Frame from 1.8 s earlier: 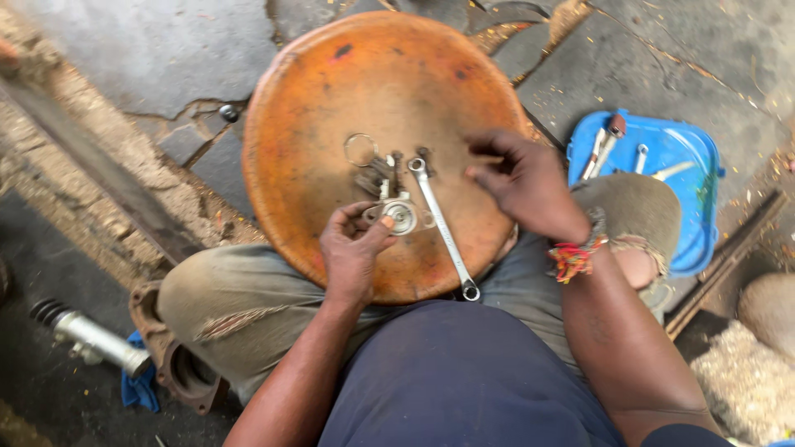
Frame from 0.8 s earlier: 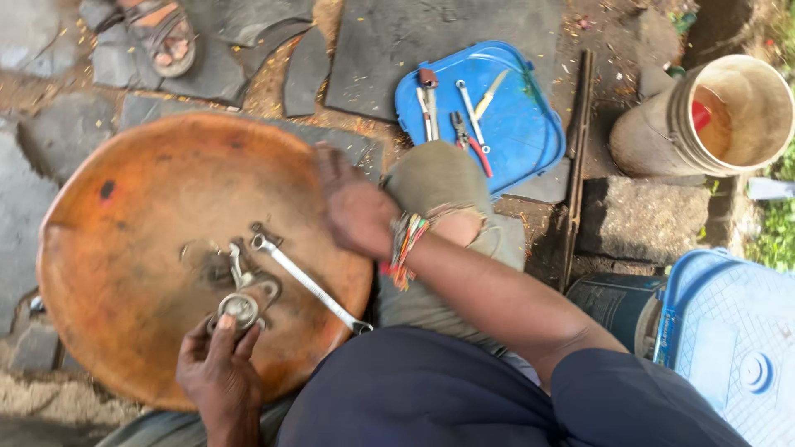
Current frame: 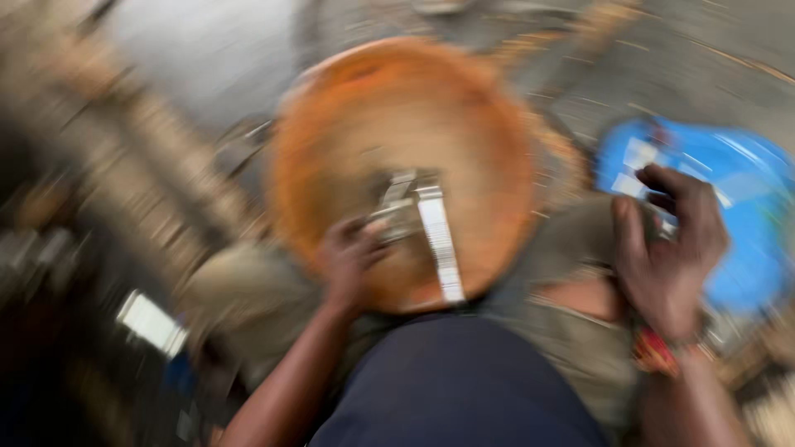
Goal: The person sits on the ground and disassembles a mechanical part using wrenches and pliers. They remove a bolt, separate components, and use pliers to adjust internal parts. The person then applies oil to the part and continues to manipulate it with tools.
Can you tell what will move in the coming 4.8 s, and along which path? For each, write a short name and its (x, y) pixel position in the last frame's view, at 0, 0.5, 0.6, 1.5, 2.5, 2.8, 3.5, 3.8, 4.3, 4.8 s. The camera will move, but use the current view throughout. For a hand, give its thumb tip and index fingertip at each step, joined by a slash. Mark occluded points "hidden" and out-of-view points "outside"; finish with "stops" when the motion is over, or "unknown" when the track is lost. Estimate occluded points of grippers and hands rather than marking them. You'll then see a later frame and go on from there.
flanged metal cylinder housing: (395, 222) (448, 183) (448, 179) (431, 212) (427, 204) (429, 203) (435, 206) (433, 203) (428, 197) (429, 196)
orange-handled circlip pliers: (206, 404) (206, 404) (206, 404) (119, 362) (439, 143) (439, 143) (439, 143) (439, 143) (433, 136) (442, 140)
left hand: (373, 227)/(365, 218) (344, 261)/(337, 224) (209, 307)/(195, 292) (78, 357)/(60, 350) (435, 223)/(417, 182) (432, 220)/(415, 184) (456, 224)/(439, 196) (455, 215)/(440, 192) (455, 214)/(440, 184) (458, 216)/(438, 178)
right hand: (618, 210)/(638, 187) (448, 218)/(437, 182) (451, 218)/(439, 183) (433, 231)/(431, 192) (485, 158)/(482, 152) (469, 190)/(477, 166) (468, 194)/(469, 177) (470, 172)/(477, 164) (483, 128)/(467, 137) (506, 130)/(505, 127)

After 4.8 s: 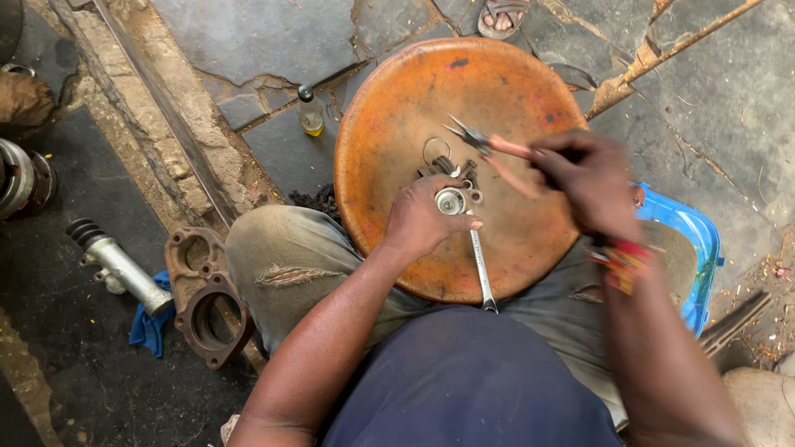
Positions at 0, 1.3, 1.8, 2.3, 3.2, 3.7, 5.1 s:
flanged metal cylinder housing: (451, 201) (466, 208) (465, 209) (464, 209) stops
orange-handled circlip pliers: (493, 150) (557, 184) (515, 185) (505, 185) (486, 208) stops
left hand: (479, 225)/(461, 187) (465, 201)/(469, 190) (468, 201)/(468, 188) (467, 202)/(468, 188) (466, 205)/(467, 193) (463, 205)/(465, 193) (460, 202)/(462, 192)
right hand: (538, 155)/(536, 153) (606, 173)/(595, 103) (556, 168)/(547, 112) (529, 156)/(532, 113) (519, 206)/(534, 145) (525, 181)/(528, 157) (548, 165)/(522, 169)

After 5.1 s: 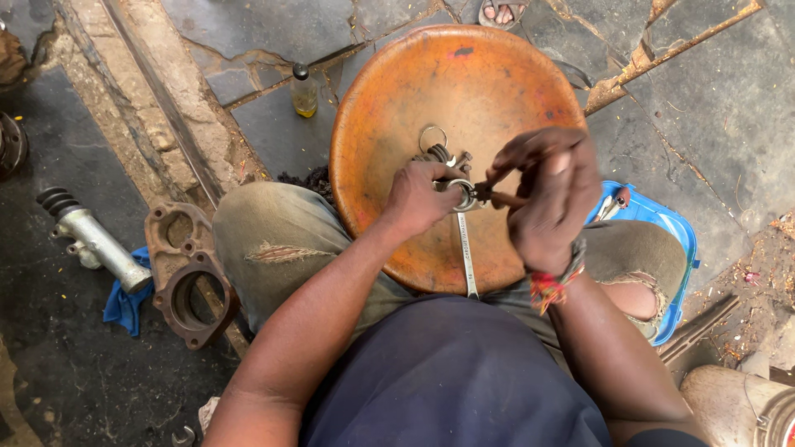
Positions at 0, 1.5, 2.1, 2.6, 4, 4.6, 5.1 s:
flanged metal cylinder housing: (458, 195) (444, 244) (444, 244) (454, 254) (483, 197) (485, 193) (475, 180)
orange-handled circlip pliers: (499, 190) (539, 186) (532, 181) (505, 152) (499, 156) stops
left hand: (459, 191)/(462, 181) (451, 170)/(453, 181) (454, 210)/(441, 187) (454, 287)/(454, 226) (473, 223)/(471, 171) (474, 217)/(469, 172) (457, 194)/(466, 166)
right hand: (562, 154)/(532, 158) (601, 148)/(622, 118) (636, 103)/(623, 130) (631, 93)/(603, 123) (480, 223)/(474, 174) (479, 220)/(473, 176) (474, 214)/(477, 171)

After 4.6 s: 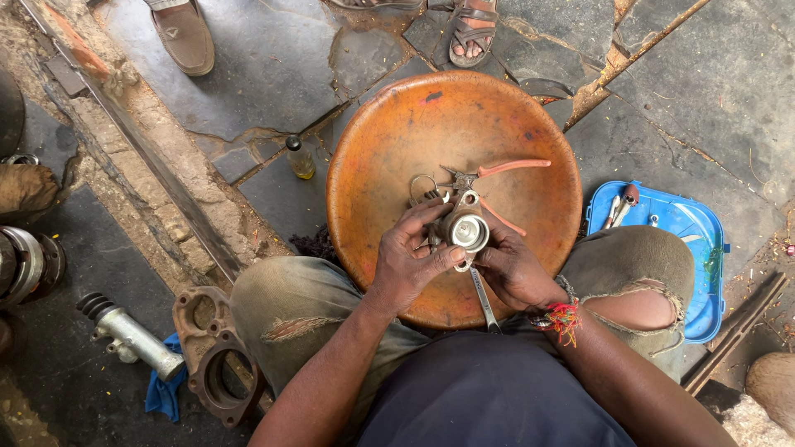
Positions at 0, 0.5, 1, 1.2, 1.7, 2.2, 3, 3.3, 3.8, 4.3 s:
flanged metal cylinder housing: (465, 228) (453, 218) (462, 218) (475, 219) (436, 214) (355, 238) (334, 246) (358, 244) (398, 227) (421, 222)
red-handled combination pliers: hidden hidden hidden hidden hidden (646, 254) (586, 262) (625, 236) (738, 229) (553, 283)
left hand: (459, 252)/(450, 208) (439, 233)/(446, 204) (419, 216)/(456, 220) (447, 228)/(441, 204) (437, 248)/(431, 217) (352, 219)/(365, 206) (301, 212)/(342, 226) (310, 191)/(366, 215) (358, 183)/(384, 174) (381, 172)/(413, 185)
right hand: (468, 252)/(457, 209) (463, 247)/(459, 205) (468, 245)/(464, 222) (501, 226)/(477, 230) (497, 245)/(465, 264) (707, 252)/(696, 252) (578, 277)/(588, 287) (620, 252)/(614, 250) (719, 270)/(716, 256) (532, 321)/(550, 298)

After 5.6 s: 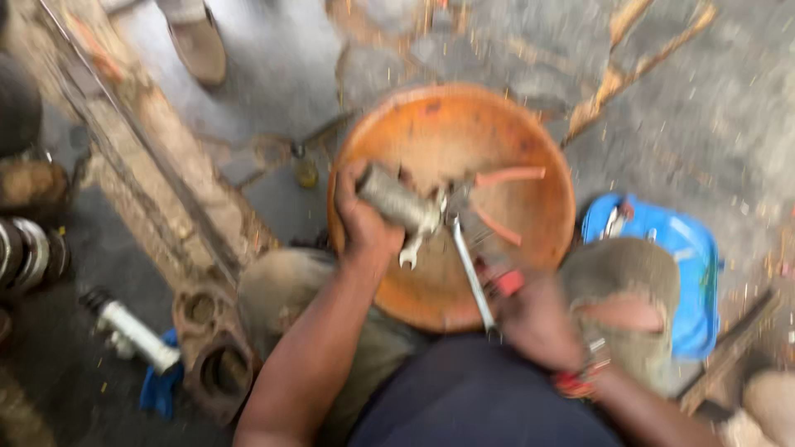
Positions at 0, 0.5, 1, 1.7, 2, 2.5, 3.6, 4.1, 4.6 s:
flanged metal cylinder housing: (399, 202) (395, 195) (395, 196) (410, 213) (403, 218) (401, 212) (412, 227) (445, 211) (417, 209)
red-handled combination pliers: (499, 269) (518, 244) (489, 191) (522, 237) (564, 302) (479, 258) (520, 223) (514, 203) (511, 284)
left hand: (351, 167)/(377, 170) (347, 158)/(379, 170) (350, 151)/(383, 160) (346, 148)/(393, 169) (334, 154)/(380, 172) (336, 147)/(384, 168) (332, 169)/(387, 180) (417, 177)/(422, 176) (384, 174)/(382, 172)
right hand: (504, 294)/(484, 271) (503, 281)/(502, 277) (460, 241)/(463, 218) (512, 275)/(508, 259) (513, 284)/(512, 278) (483, 290)/(488, 281) (485, 263)/(484, 249) (487, 240)/(482, 234) (480, 267)/(477, 250)

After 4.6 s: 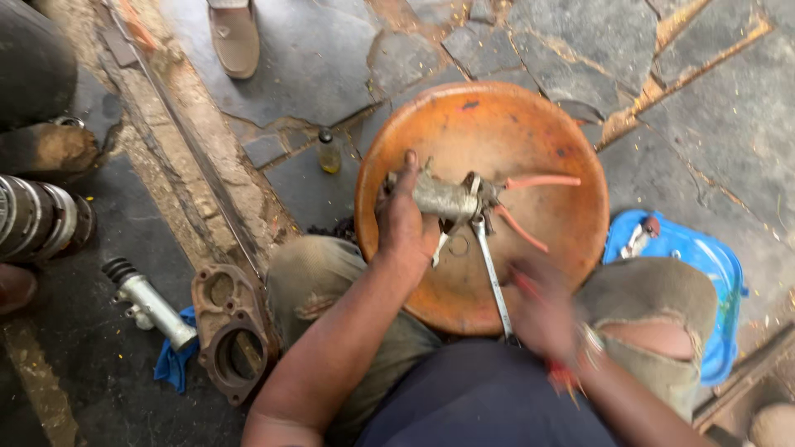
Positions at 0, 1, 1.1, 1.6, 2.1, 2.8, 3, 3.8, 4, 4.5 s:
flanged metal cylinder housing: (439, 199) (426, 177) (427, 175) (424, 184) (452, 194) (456, 200) (444, 201) (485, 184) (441, 194) (433, 222)
red-handled combination pliers: (527, 283) (482, 251) (548, 255) (540, 232) (563, 207) (548, 208) (585, 244) (545, 272) (546, 248) (585, 245)
left hand: (409, 159)/(405, 156) (374, 138)/(395, 127) (369, 139)/(396, 131) (361, 146)/(394, 141) (418, 153)/(431, 158) (441, 161)/(426, 157) (426, 162)/(406, 159) (458, 141)/(435, 147) (427, 159)/(406, 162) (401, 162)/(388, 165)
right hand: (497, 264)/(496, 246) (491, 258)/(493, 248) (530, 269)/(527, 259) (502, 261)/(502, 260) (504, 234)/(507, 220) (515, 234)/(515, 224) (532, 255)/(534, 246) (453, 268)/(453, 275) (514, 267)/(513, 280) (542, 254)/(533, 263)

